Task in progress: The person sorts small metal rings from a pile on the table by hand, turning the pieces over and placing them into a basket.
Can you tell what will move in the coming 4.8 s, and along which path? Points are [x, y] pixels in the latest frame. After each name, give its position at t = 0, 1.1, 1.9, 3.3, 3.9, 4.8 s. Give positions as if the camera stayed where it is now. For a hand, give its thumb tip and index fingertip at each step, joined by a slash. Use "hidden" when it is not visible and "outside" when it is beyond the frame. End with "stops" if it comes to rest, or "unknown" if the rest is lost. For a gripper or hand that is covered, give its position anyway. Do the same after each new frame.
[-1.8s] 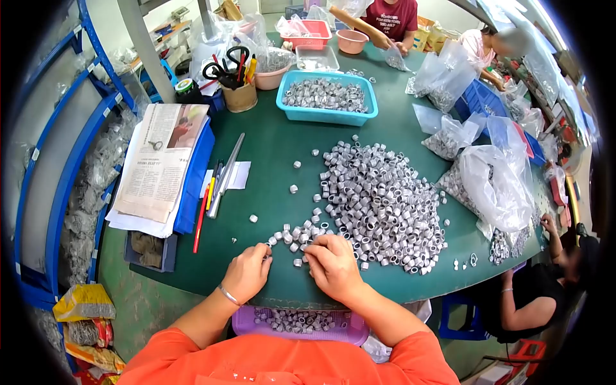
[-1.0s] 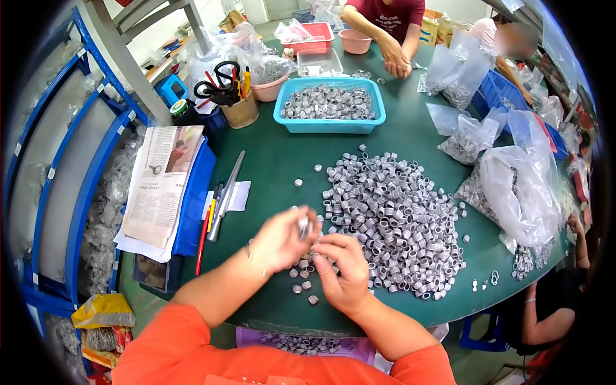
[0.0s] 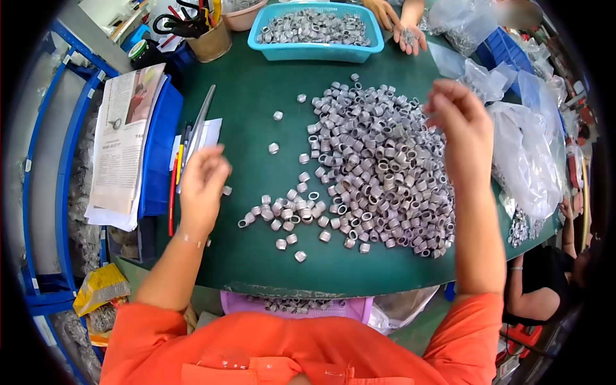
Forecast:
small curved metal piece: hidden hidden hidden [421, 70] [404, 49] hidden
left hand: [227, 167]/[221, 150] [228, 234]/[226, 227] stops
right hand: [437, 97]/[432, 87] [402, 55]/[396, 48] [411, 59]/[408, 58] [425, 70]/[422, 67] [406, 49]/[404, 43] [432, 54]/[435, 58]

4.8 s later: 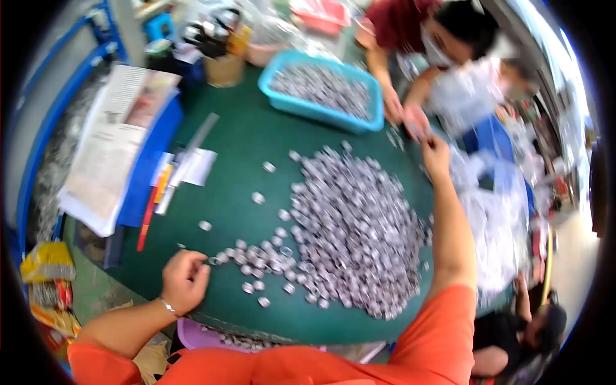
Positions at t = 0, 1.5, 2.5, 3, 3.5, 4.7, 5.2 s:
right hand: [423, 138]/[424, 142] [407, 160]/[407, 156] [401, 152]/[401, 150] [404, 157]/[405, 154] [406, 157]/[405, 153] [395, 161]/[397, 153] [407, 143]/[405, 138]

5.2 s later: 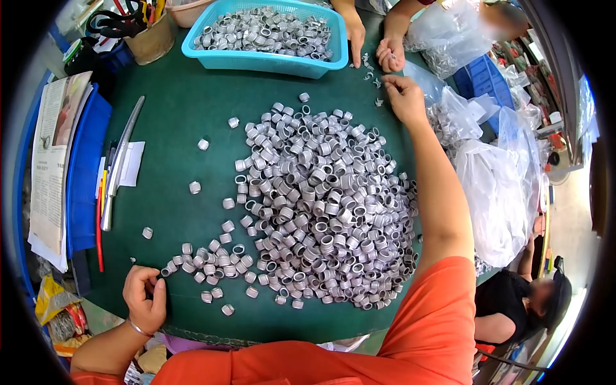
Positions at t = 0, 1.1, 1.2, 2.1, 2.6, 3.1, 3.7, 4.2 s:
small curved metal piece: [378, 83] [388, 84] [390, 82] [388, 87] [388, 80] [391, 88] hidden hidden
right hand: [386, 84]/[384, 79] [391, 88]/[389, 81] [392, 87]/[391, 80] [391, 89]/[390, 86] [390, 81]/[391, 78] [391, 92]/[392, 90] [379, 83]/[380, 82] [405, 85]/[407, 82]

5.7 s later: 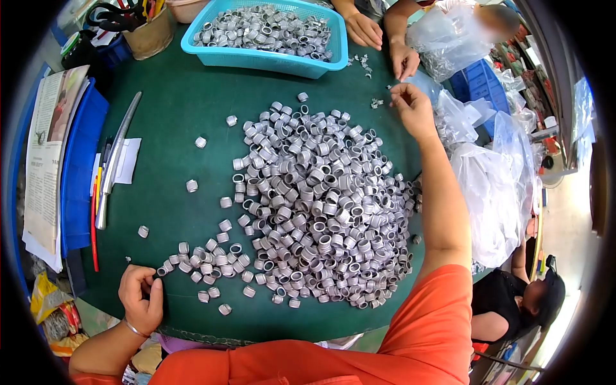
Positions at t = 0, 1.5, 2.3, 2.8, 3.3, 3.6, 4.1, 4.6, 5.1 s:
right hand: [390, 97]/[390, 93] [414, 72]/[411, 74] [395, 73]/[392, 68] [404, 70]/[400, 64] [399, 69]/[400, 65] [387, 67]/[391, 65] [380, 84]/[383, 82] [373, 77]/[373, 75] [367, 69]/[368, 62]

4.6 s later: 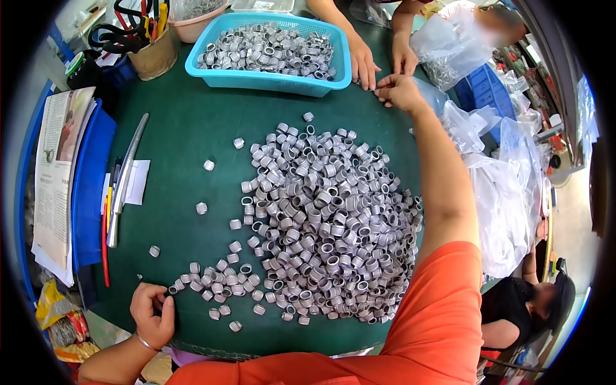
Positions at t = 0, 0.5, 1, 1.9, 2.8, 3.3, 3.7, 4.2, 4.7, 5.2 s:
ribbed silver metal ring: hidden hidden hidden hidden hidden hidden hidden [211, 301] [198, 333] hidden
right hand: [377, 91]/[378, 89] [371, 83]/[372, 76] [430, 77]/[427, 71] [249, 338]/[244, 326] [253, 275]/[250, 268] [250, 325]/[243, 324] [252, 289]/[245, 284] [219, 306]/[216, 302] [213, 338]/[204, 332] [229, 319]/[226, 310]

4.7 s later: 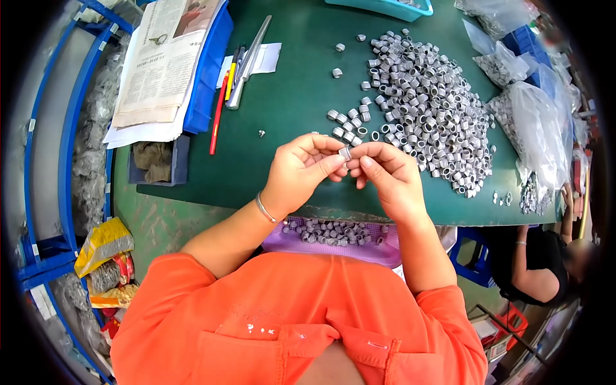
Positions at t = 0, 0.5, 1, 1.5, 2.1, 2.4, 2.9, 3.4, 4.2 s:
ribbed silver metal ring: hidden hidden hidden [353, 188] [353, 188] [353, 188] [352, 195] [360, 205] hidden
left hand: [339, 155]/[341, 146] [334, 164]/[322, 119] [325, 173]/[324, 137] [342, 159]/[348, 145] [334, 187]/[342, 168] [340, 190]/[344, 167] [337, 189]/[346, 163] [347, 201]/[350, 188] [353, 189]/[357, 177]
right hand: [361, 156]/[352, 152] [365, 154]/[369, 138] [341, 81]/[335, 74] [386, 188]/[388, 165] [383, 192]/[387, 182] [385, 196]/[382, 180] [384, 196]/[391, 184] [353, 203]/[368, 192] [375, 195]/[383, 180]

